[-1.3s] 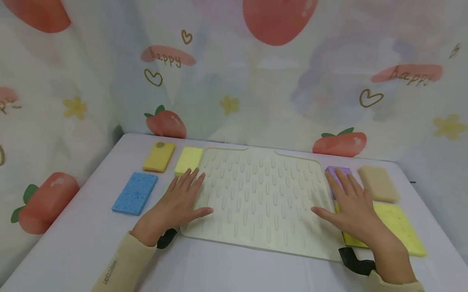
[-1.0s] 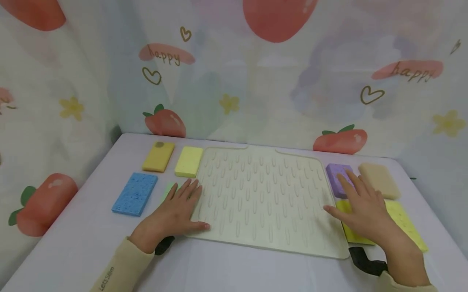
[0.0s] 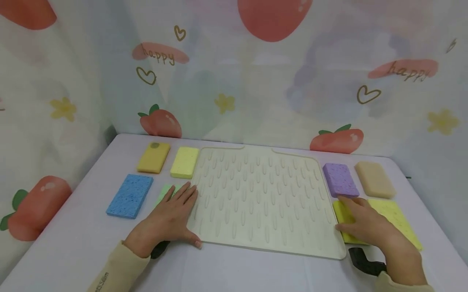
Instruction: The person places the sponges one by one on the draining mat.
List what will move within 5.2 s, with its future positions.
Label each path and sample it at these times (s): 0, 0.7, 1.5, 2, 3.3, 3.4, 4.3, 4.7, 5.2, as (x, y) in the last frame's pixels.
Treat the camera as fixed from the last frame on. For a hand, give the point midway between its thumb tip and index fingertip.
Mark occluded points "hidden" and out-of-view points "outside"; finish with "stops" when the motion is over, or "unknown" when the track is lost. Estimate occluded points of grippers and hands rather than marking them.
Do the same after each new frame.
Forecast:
yellow sponge with dark scouring pad: (349, 221) (347, 216) (315, 204) (288, 205) (240, 209) (237, 209) (220, 210) (211, 212) (205, 212)
right hand: (344, 210) (346, 207) (317, 197) (291, 195) (243, 206) (241, 207) (227, 219) (215, 218) (210, 210)

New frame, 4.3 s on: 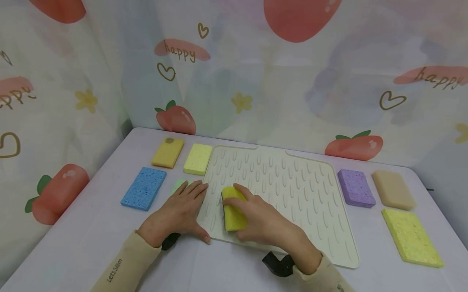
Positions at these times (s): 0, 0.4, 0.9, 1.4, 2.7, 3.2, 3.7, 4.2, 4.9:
yellow sponge with dark scouring pad: (235, 208) (225, 210) (219, 209) stops
right hand: (239, 218) (227, 216) (222, 208) (218, 212) (258, 199) (287, 200) (314, 202) (334, 204) (373, 209)

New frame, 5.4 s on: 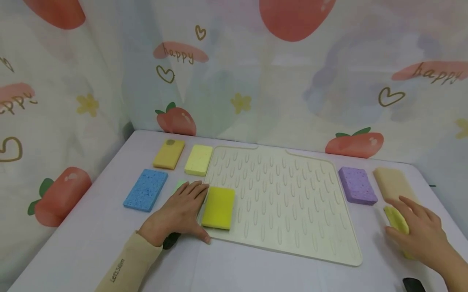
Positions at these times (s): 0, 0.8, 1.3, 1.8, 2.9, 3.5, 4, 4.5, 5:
large pale yellow porous sponge: (402, 229) (406, 232) (408, 237) hidden (372, 224) (363, 222) (342, 217) (319, 214) (300, 212)
right hand: (393, 212) (401, 226) (394, 226) unknown

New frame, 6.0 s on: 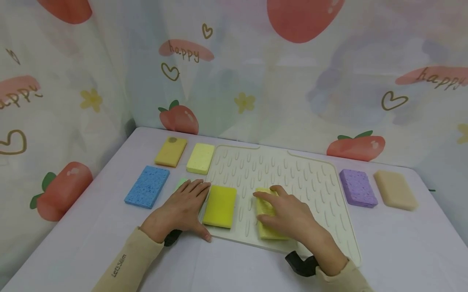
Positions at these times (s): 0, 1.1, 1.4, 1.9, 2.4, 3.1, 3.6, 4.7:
large pale yellow porous sponge: (271, 213) (257, 213) stops
right hand: (265, 205) (256, 210) (259, 214) (253, 214) (272, 204) (318, 197) (337, 191) (356, 186)

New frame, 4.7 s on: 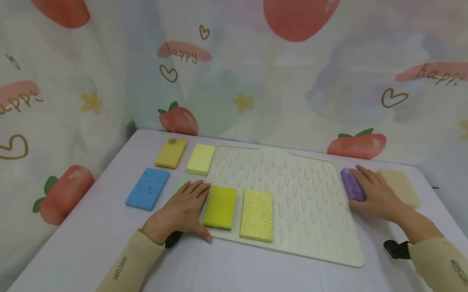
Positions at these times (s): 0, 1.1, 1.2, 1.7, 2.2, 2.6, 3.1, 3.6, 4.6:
purple sponge: (355, 185) (356, 186) (356, 186) (355, 186) (356, 186) (358, 186) (354, 188) (349, 193) (330, 202)
right hand: (357, 185) (356, 185) (356, 184) (357, 183) (356, 183) (358, 181) (353, 184) (349, 189) (329, 199)

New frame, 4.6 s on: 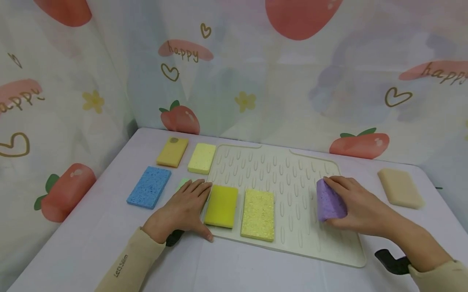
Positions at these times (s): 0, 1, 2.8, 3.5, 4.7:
purple sponge: (331, 202) (308, 215) (299, 220) stops
right hand: (331, 199) (308, 210) (299, 210) (325, 195) (371, 181)

